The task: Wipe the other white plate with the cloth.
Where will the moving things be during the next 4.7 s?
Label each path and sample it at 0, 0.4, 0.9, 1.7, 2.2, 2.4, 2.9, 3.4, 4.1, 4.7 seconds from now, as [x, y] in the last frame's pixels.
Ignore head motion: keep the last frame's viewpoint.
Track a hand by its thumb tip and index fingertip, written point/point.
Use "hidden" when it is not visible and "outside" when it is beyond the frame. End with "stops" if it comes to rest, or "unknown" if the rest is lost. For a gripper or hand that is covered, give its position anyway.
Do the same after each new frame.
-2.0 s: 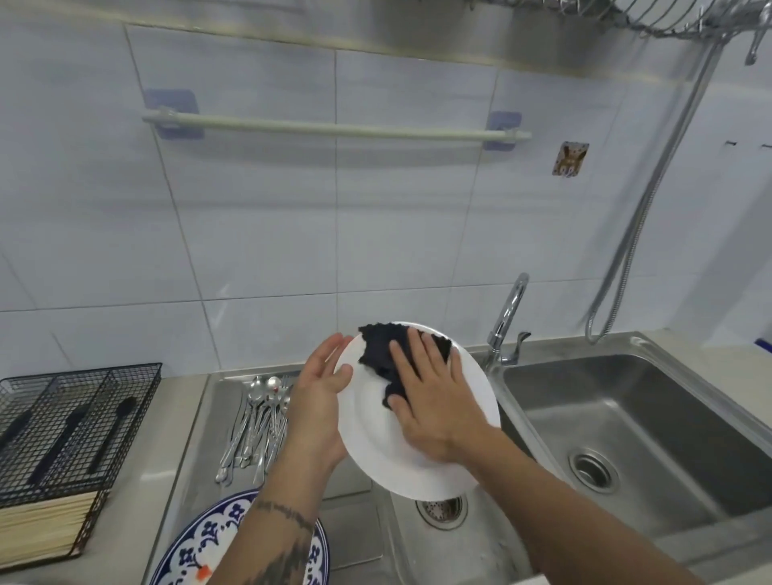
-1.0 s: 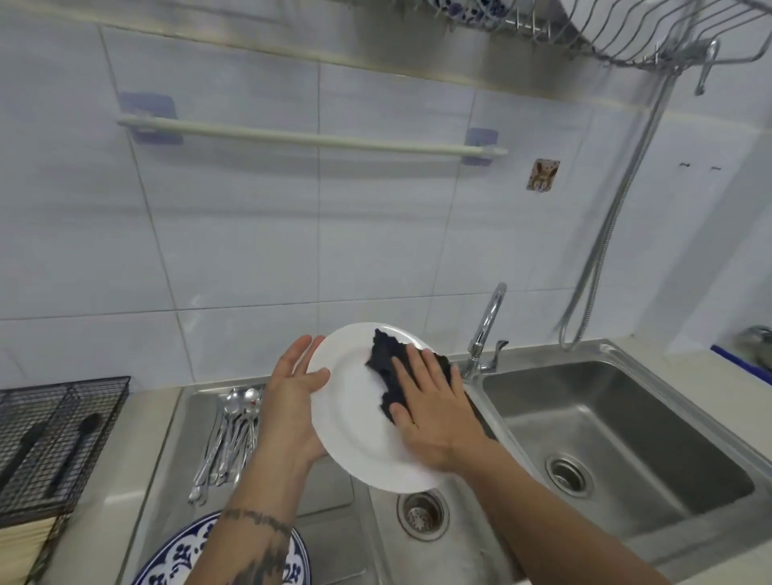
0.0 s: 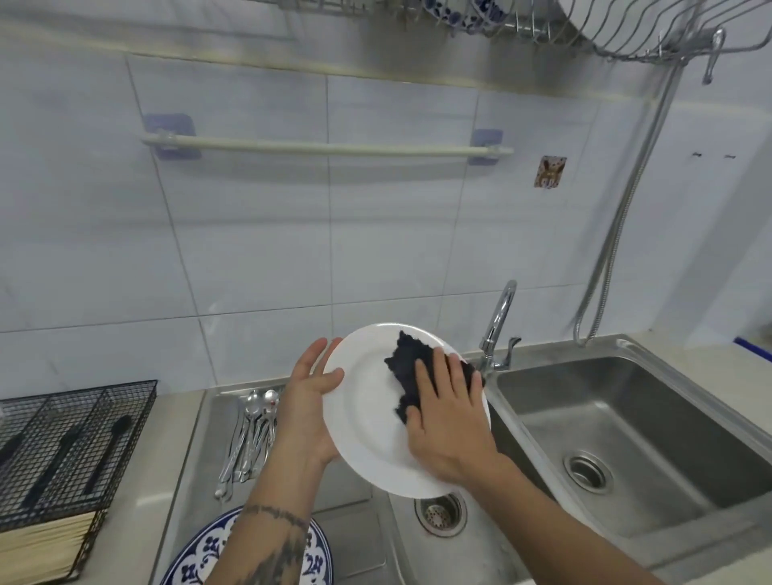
round white plate: [405, 410] [418, 417] [401, 383] [381, 369] [390, 378] [401, 401] [396, 413] [413, 391] [432, 363] [415, 417]
black cloth: [419, 370] [411, 346] [417, 377] [400, 391] [431, 373] [439, 345] [421, 357] [455, 338] [452, 379] [408, 335]
left hand: [344, 375]/[332, 341] [356, 368]/[355, 336] [343, 347]/[343, 318] [315, 368]/[304, 344] [349, 379]/[362, 338] [358, 373]/[369, 331] [353, 364]/[355, 334] [349, 351]/[346, 333] [363, 353]/[355, 336] [363, 357]/[359, 327]
right hand: [412, 404]/[420, 353] [406, 381]/[411, 325] [417, 414]/[414, 360] [419, 410]/[401, 377] [464, 392]/[431, 368] [455, 375]/[447, 325] [428, 400]/[424, 352] [455, 358]/[464, 315] [442, 421]/[452, 366] [408, 361]/[401, 320]

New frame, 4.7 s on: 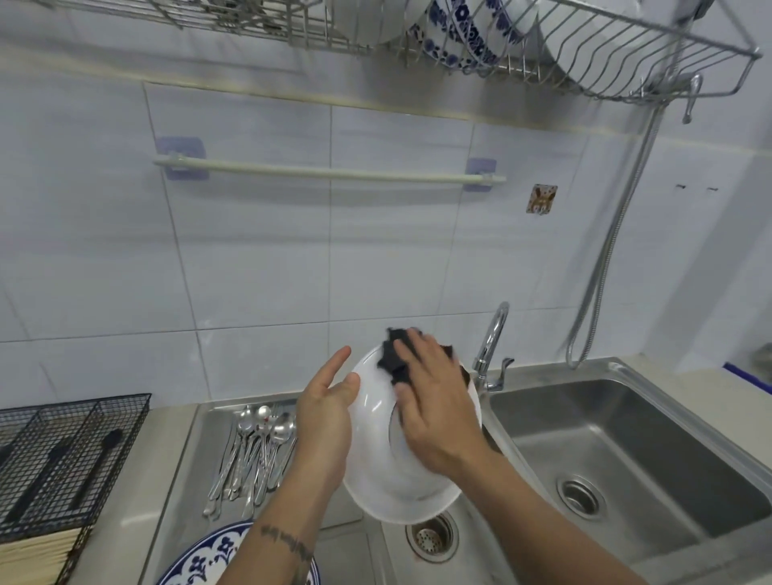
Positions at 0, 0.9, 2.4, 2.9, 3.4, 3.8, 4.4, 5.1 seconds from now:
round white plate: [408, 434] [404, 403] [390, 430] [376, 451] [372, 431] [384, 415] [384, 440] [233, 562]
black cloth: [403, 353] [454, 403] [437, 394] [407, 392] [387, 424] [405, 483] [372, 466] [277, 522]
left hand: [359, 374]/[356, 344] [339, 375]/[337, 357] [334, 377]/[338, 358] [368, 385]/[382, 368] [376, 385]/[375, 367] [328, 417]/[321, 368] [327, 412]/[322, 377] outside/[103, 557]
right hand: [402, 379]/[396, 339] [450, 427]/[464, 384] [446, 392]/[443, 355] [419, 408]/[405, 377] [410, 437]/[392, 417] [410, 463]/[383, 437] [373, 487]/[366, 445] [325, 556]/[277, 517]

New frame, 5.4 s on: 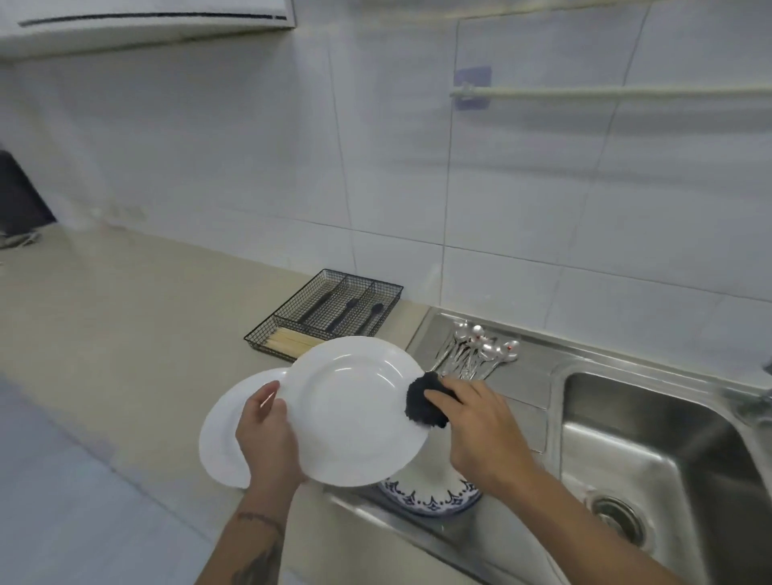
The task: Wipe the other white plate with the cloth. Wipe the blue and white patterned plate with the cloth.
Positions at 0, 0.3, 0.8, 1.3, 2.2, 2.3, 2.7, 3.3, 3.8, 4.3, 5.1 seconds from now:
round white plate: [355, 410] [292, 418] [267, 427] [260, 426] stops
black cloth: [426, 399] [367, 390] [337, 394] [350, 392] [445, 405] [460, 416] [499, 445] [506, 443] [514, 423] [595, 459] [664, 478]
small blue and white patterned plate: [432, 473] [432, 473] [432, 473] [432, 473] [432, 473] [432, 473] [425, 450] [419, 442] [438, 407] [577, 409] [670, 415]
left hand: [280, 402]/[279, 382] [221, 408]/[222, 389] [202, 412]/[206, 397] [195, 422]/[206, 399] [344, 421]/[351, 399] [362, 431]/[366, 408] [373, 454]/[378, 415] [371, 427]/[366, 389] [386, 385]/[376, 348] [525, 374]/[527, 326] [646, 387]/[659, 337]
right hand: [457, 438]/[428, 393] [391, 417]/[367, 378] [355, 415]/[339, 383] [362, 414]/[354, 384] [462, 429]/[450, 394] [476, 441]/[463, 405] [516, 470]/[498, 432] [519, 468]/[504, 430] [522, 452]/[514, 412] [604, 506]/[591, 458] [692, 519]/[659, 465]

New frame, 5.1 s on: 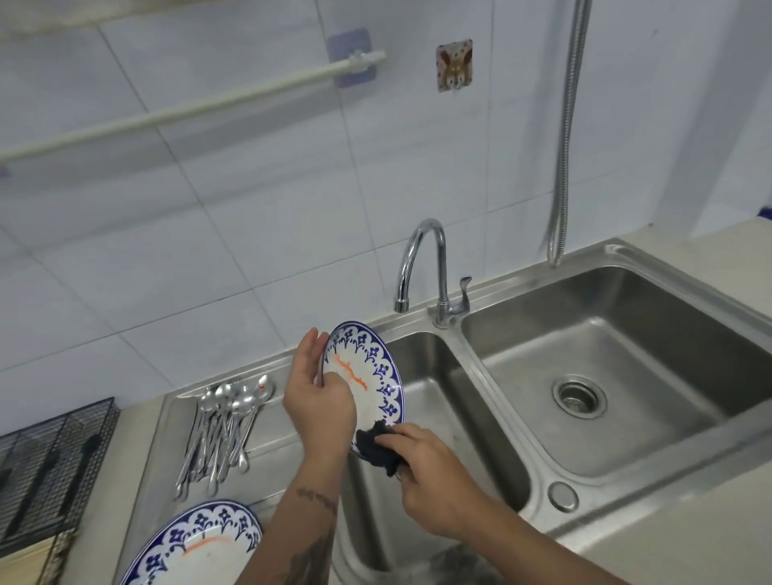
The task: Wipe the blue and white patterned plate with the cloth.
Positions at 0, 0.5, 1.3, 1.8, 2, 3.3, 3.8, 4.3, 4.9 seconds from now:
black cloth: [379, 446] [366, 435] [372, 432] [356, 397] [334, 433] [309, 444] [319, 404] [301, 439] [267, 451]
small blue and white patterned plate: [361, 388] [348, 377] [352, 378] [344, 416] [327, 426] [307, 436] [313, 436] [310, 431] [306, 425]
left hand: [326, 384]/[314, 333] [315, 376]/[305, 323] [323, 374]/[316, 320] [292, 419]/[280, 375] [274, 430]/[260, 388] [252, 427]/[241, 379] [257, 421]/[256, 377] [250, 422]/[246, 377] [249, 414]/[233, 378]
right hand: [405, 467]/[373, 436] [391, 452]/[366, 419] [394, 451]/[370, 417] [373, 437]/[364, 381] [336, 463]/[341, 414] [297, 484]/[294, 422] [327, 424]/[309, 380] [292, 470]/[297, 405] [261, 489]/[260, 432]

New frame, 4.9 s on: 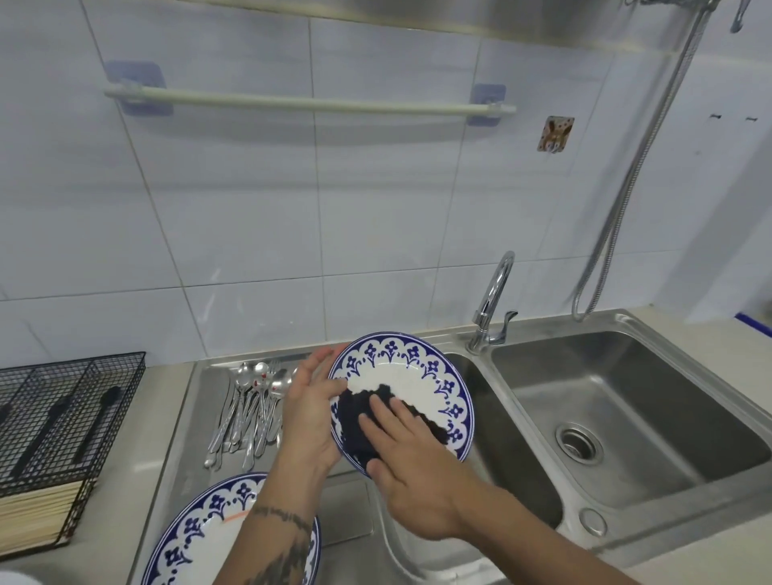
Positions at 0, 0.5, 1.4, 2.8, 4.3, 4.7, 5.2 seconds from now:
black cloth: [372, 422] [405, 387] [398, 415] [460, 360] [445, 360] [461, 379] [406, 354]
small blue and white patterned plate: [401, 406] [385, 405] [382, 384] [426, 384] [406, 376] [417, 356] [416, 385]
left hand: [348, 386]/[337, 350] [343, 394]/[331, 353] [319, 381]/[308, 360] [372, 351]/[369, 332] [353, 341]/[348, 314] [355, 339]/[352, 324] [378, 342]/[373, 321]
right hand: [369, 455]/[362, 404] [404, 408]/[408, 365] [419, 434]/[406, 413] [476, 373]/[475, 322] [455, 343]/[443, 308] [461, 387]/[483, 344] [412, 358]/[409, 313]

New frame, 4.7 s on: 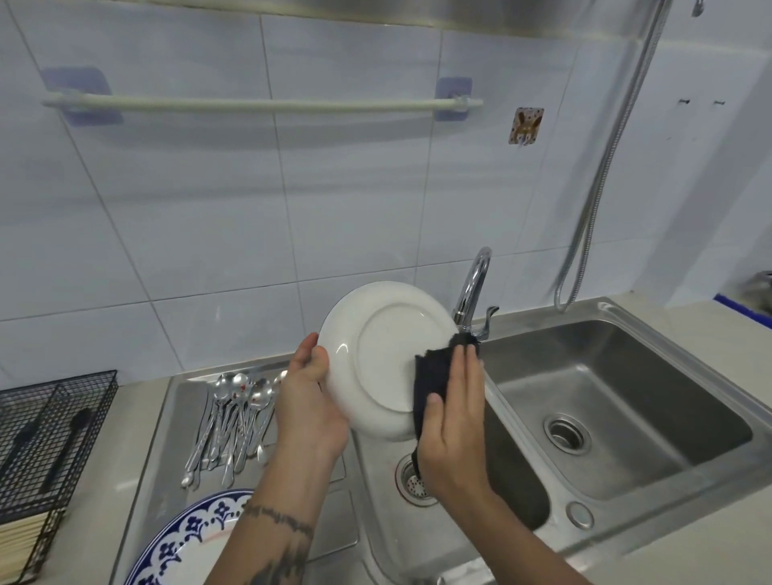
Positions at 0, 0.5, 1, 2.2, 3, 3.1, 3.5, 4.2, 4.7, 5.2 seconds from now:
black cloth: [435, 384] [378, 361] [370, 358] [381, 432] [336, 428] [327, 462] [302, 484] outside outside outside
small blue and white patterned plate: [392, 361] [390, 392] [379, 395] [344, 389] [361, 434] [345, 441] [313, 471] outside outside outside
left hand: [326, 348]/[323, 332] [349, 350]/[342, 329] [338, 349]/[329, 321] [309, 399]/[303, 340] [311, 418]/[306, 363] [292, 427]/[284, 374] [248, 478]/[229, 420] outside outside outside
right hand: [436, 391]/[457, 345] [384, 365]/[380, 318] [380, 337]/[372, 304] [384, 406]/[372, 403] [344, 468]/[333, 412] [345, 493]/[328, 441] [334, 506]/[294, 473] outside outside outside

